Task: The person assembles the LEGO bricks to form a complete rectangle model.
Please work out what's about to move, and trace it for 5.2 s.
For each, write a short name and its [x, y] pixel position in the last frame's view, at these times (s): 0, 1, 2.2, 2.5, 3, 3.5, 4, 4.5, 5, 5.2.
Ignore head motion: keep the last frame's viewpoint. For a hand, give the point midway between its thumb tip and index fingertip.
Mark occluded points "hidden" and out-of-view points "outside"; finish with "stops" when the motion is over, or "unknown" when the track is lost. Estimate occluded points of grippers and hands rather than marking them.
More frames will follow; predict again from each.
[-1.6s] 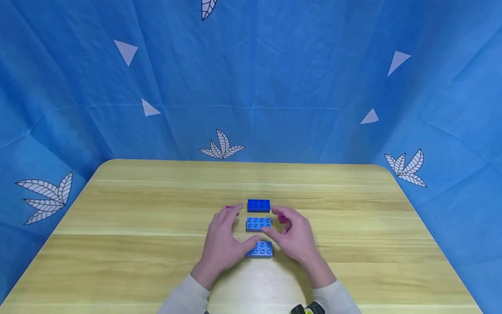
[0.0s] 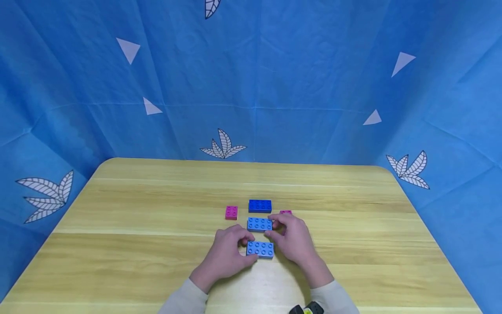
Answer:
light blue 2x4 LEGO brick: [260, 249] [250, 245] [244, 236] stops
light blue 2x4 LEGO brick: [260, 224] [267, 224] [271, 231] stops
left hand: [258, 248] [248, 243] [241, 235] stops
right hand: [268, 225] [275, 225] [280, 232] [280, 234] [280, 235] [280, 236] [276, 229] [280, 219] [278, 210] [276, 208]

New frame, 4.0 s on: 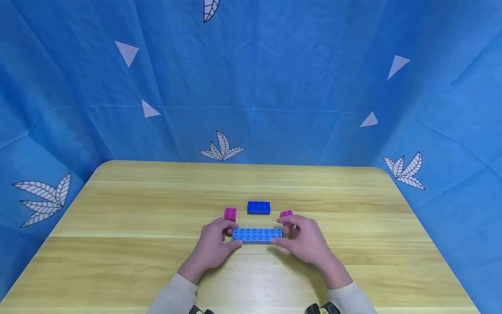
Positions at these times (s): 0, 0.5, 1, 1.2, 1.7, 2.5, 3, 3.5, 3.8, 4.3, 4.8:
right hand: [275, 230] [279, 221] [277, 212] [275, 209] [270, 209] [266, 208] [266, 208] [267, 208] [267, 208] [267, 211] [270, 218]

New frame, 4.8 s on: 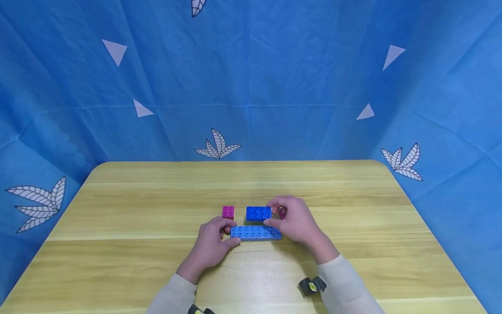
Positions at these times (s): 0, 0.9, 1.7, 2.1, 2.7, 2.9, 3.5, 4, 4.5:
dark blue 2x4 LEGO brick: [259, 214] [258, 226] stops
right hand: [267, 215] [267, 226] [265, 230] stops

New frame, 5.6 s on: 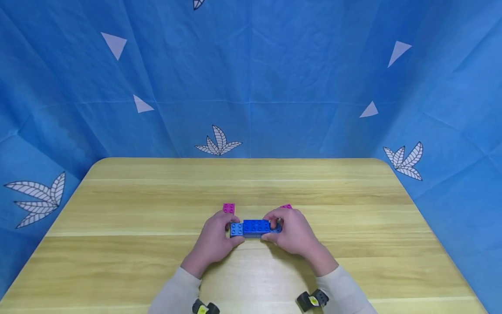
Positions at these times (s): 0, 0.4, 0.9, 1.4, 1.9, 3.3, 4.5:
pink 2x2 LEGO brick: [287, 207] [287, 207] [287, 207] [287, 207] [286, 212] [279, 219] [276, 223]
right hand: [264, 229] [264, 227] [280, 215] [285, 212] [285, 211] [279, 221] [274, 225]

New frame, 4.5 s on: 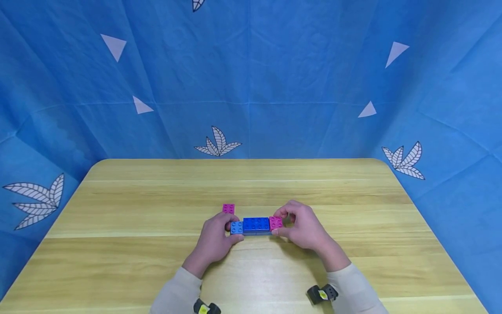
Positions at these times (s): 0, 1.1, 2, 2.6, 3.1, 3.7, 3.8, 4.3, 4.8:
pink 2x2 LEGO brick: [228, 208] [228, 208] [228, 208] [228, 208] [228, 208] [228, 210] [227, 210] [231, 212] [234, 219]
left hand: [243, 228] [243, 228] [243, 227] [230, 223] [227, 209] [231, 210] [231, 210] [234, 212] [237, 220]

